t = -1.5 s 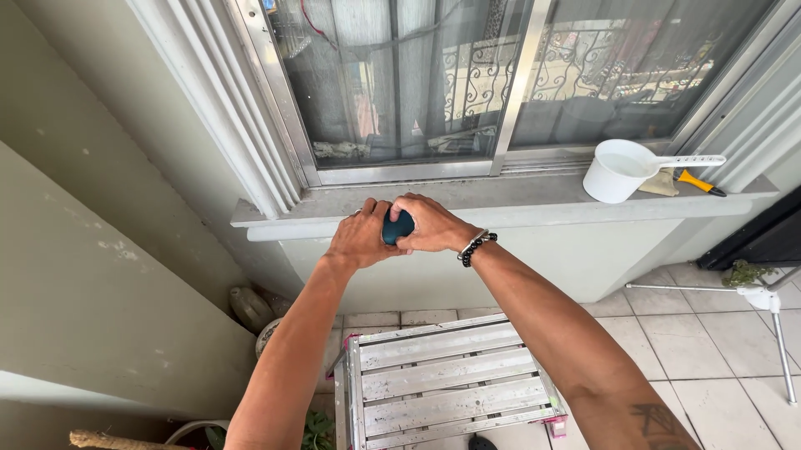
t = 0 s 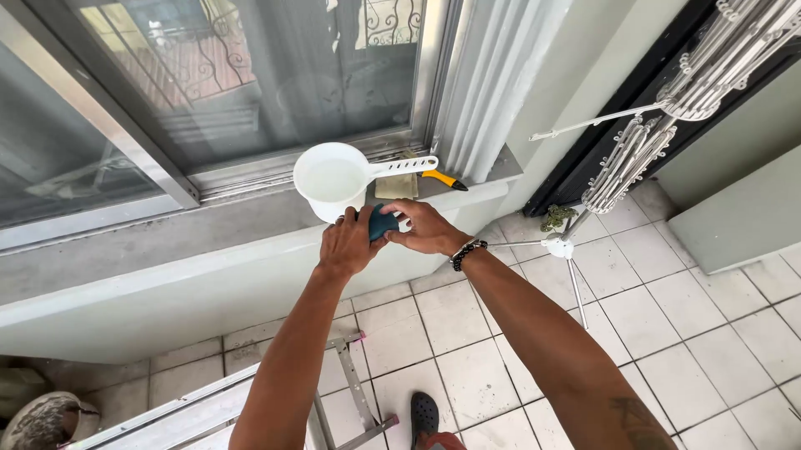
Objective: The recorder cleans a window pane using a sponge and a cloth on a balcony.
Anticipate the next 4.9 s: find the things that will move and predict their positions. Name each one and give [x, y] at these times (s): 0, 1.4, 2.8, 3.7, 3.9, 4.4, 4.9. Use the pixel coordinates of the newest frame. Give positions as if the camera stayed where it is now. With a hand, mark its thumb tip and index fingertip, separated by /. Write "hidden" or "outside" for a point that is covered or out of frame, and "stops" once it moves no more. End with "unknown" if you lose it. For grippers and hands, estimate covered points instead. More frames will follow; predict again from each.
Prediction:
teal sponge: [382, 222] [382, 218] [172, 340] outside outside outside outside
beige cloth: [396, 186] [382, 195] [183, 332] outside outside outside outside
left hand: [386, 240]/[370, 210] [393, 232]/[369, 203] [186, 359]/[153, 332] outside outside outside outside
right hand: [388, 241]/[382, 213] [398, 223]/[389, 211] [194, 327]/[179, 317] outside outside outside [16, 257]/[9, 254]

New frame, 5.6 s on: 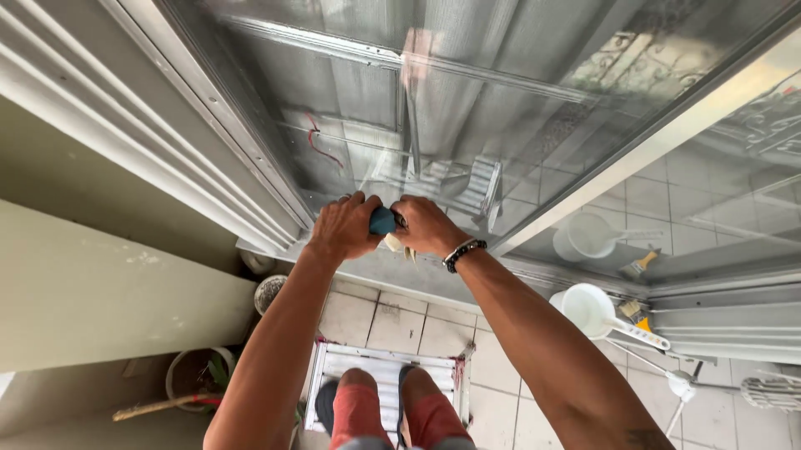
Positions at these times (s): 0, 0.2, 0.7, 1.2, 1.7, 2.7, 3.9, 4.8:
teal sponge: [382, 221] [389, 210] [409, 162] [439, 113] [431, 14] outside outside outside
beige cloth: [398, 240] [404, 230] [425, 187] [452, 151] [456, 72] outside outside outside
left hand: [377, 230]/[376, 207] [385, 217]/[384, 192] [403, 171]/[399, 151] [430, 128]/[428, 101] [426, 40]/outside outside outside outside
right hand: [398, 230]/[398, 222] [406, 220]/[407, 213] [431, 178]/[432, 167] [461, 135]/[459, 120] [471, 15]/[476, 7] outside outside outside

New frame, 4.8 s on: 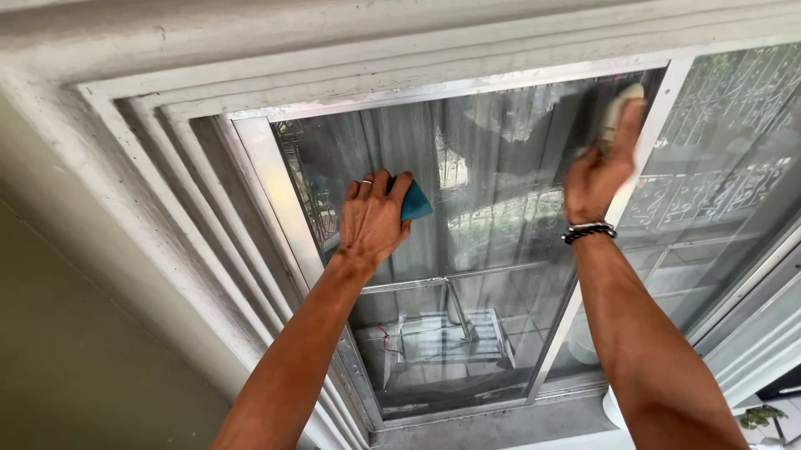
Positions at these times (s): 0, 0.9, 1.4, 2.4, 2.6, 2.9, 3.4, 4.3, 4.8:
teal sponge: [413, 201] [350, 226] [395, 223] [329, 239] [347, 236] [401, 230] [410, 221] [335, 235] [394, 243]
beige cloth: [621, 112] [345, 158] [599, 153] [317, 194] [337, 189] [498, 180] [546, 180] [350, 193] [561, 192]
left hand: [401, 217]/[402, 178] [343, 242]/[341, 199] [388, 240]/[390, 194] [323, 254]/[319, 203] [341, 255]/[340, 203] [392, 248]/[399, 197] [401, 242]/[406, 189] [331, 257]/[325, 204] [386, 263]/[391, 212]
right hand: [608, 128]/[634, 98] [363, 193]/[330, 165] [589, 193]/[600, 137] [314, 232]/[302, 199] [344, 227]/[329, 195] [504, 207]/[484, 176] [532, 209]/[539, 167] [369, 229]/[341, 203] [562, 225]/[550, 187]

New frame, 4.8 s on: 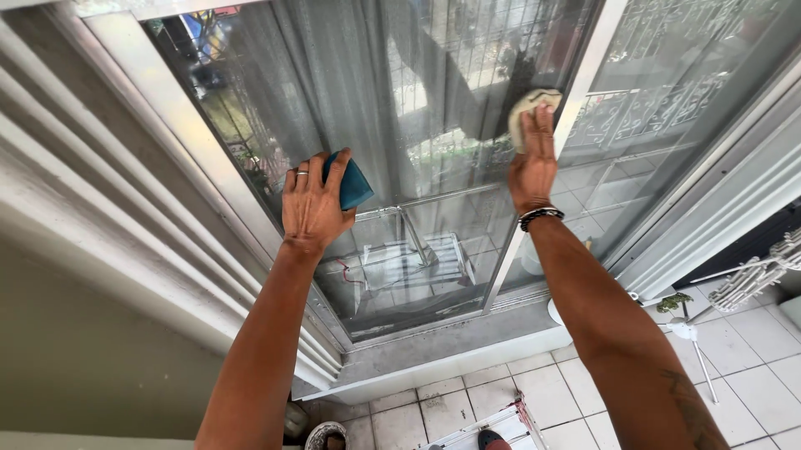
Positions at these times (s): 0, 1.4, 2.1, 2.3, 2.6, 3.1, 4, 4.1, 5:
teal sponge: [352, 184] [340, 200] [388, 189] [386, 184] [409, 209] [406, 203] [410, 188] [416, 195] [405, 209]
beige cloth: [532, 116] [363, 150] [427, 212] [431, 214] [437, 221] [440, 239] [424, 230] [430, 228] [558, 125]
left hand: [345, 205]/[345, 149] [334, 220]/[328, 169] [401, 195]/[397, 177] [401, 201]/[397, 185] [439, 237]/[417, 204] [440, 235]/[414, 193] [430, 213]/[416, 179] [434, 215]/[421, 181] [401, 222]/[392, 179]
right hand: [532, 153]/[521, 111] [379, 191]/[357, 169] [447, 212]/[436, 186] [448, 198]/[442, 199] [428, 198]/[419, 192] [437, 212]/[429, 204] [432, 246]/[436, 226] [433, 246]/[444, 234] [543, 152]/[550, 122]

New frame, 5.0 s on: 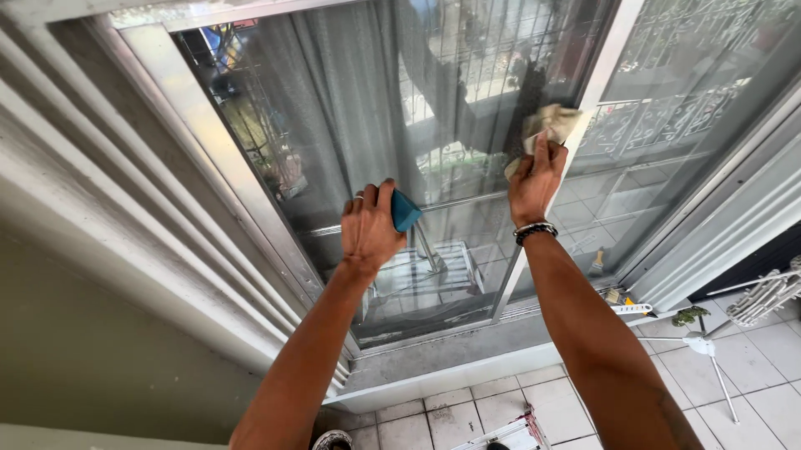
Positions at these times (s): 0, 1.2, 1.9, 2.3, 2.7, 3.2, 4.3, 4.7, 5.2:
teal sponge: [403, 211] [321, 224] [396, 208] [339, 217] [341, 219] [345, 230] [295, 230] [325, 233] [388, 232]
beige cloth: [548, 131] [330, 185] [549, 154] [385, 191] [277, 214] [415, 186] [327, 217] [341, 216] [517, 186]
left hand: [399, 224]/[390, 182] [320, 254]/[313, 192] [402, 230]/[402, 181] [334, 242]/[342, 191] [332, 246]/[345, 193] [341, 259]/[350, 205] [290, 251]/[290, 208] [317, 255]/[322, 210] [378, 256]/[389, 207]
right hand: [534, 157]/[541, 128] [332, 216]/[322, 195] [531, 181]/[542, 152] [385, 211]/[369, 193] [314, 250]/[306, 228] [416, 211]/[399, 193] [333, 257]/[316, 224] [344, 248]/[333, 235] [509, 207]/[524, 178]

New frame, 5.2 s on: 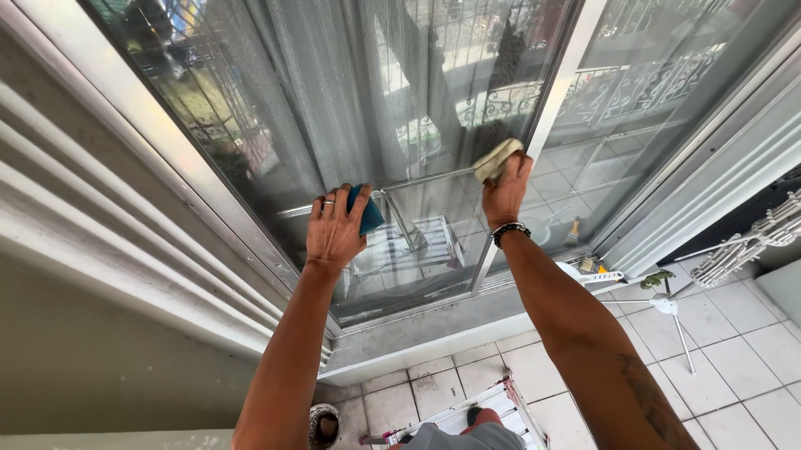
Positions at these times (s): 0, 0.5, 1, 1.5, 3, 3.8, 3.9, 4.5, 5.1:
teal sponge: [367, 211] [359, 217] [312, 218] [304, 225] [345, 227] [349, 232] [376, 224] [426, 225] [417, 255]
beige cloth: [498, 161] [467, 177] [326, 196] [318, 203] [399, 195] [389, 201] [428, 190] [440, 218] [428, 256]
left hand: [358, 236]/[366, 186] [359, 239]/[359, 194] [310, 239]/[304, 196] [295, 242]/[296, 200] [343, 255]/[342, 203] [341, 252]/[347, 205] [367, 247]/[375, 202] [422, 241]/[423, 206] [421, 269]/[413, 242]
right hand: [490, 183]/[506, 153] [460, 197]/[472, 173] [337, 228]/[318, 199] [336, 225]/[316, 205] [402, 212]/[405, 186] [392, 217]/[388, 190] [428, 205]/[422, 177] [449, 226]/[439, 211] [438, 261]/[432, 254]

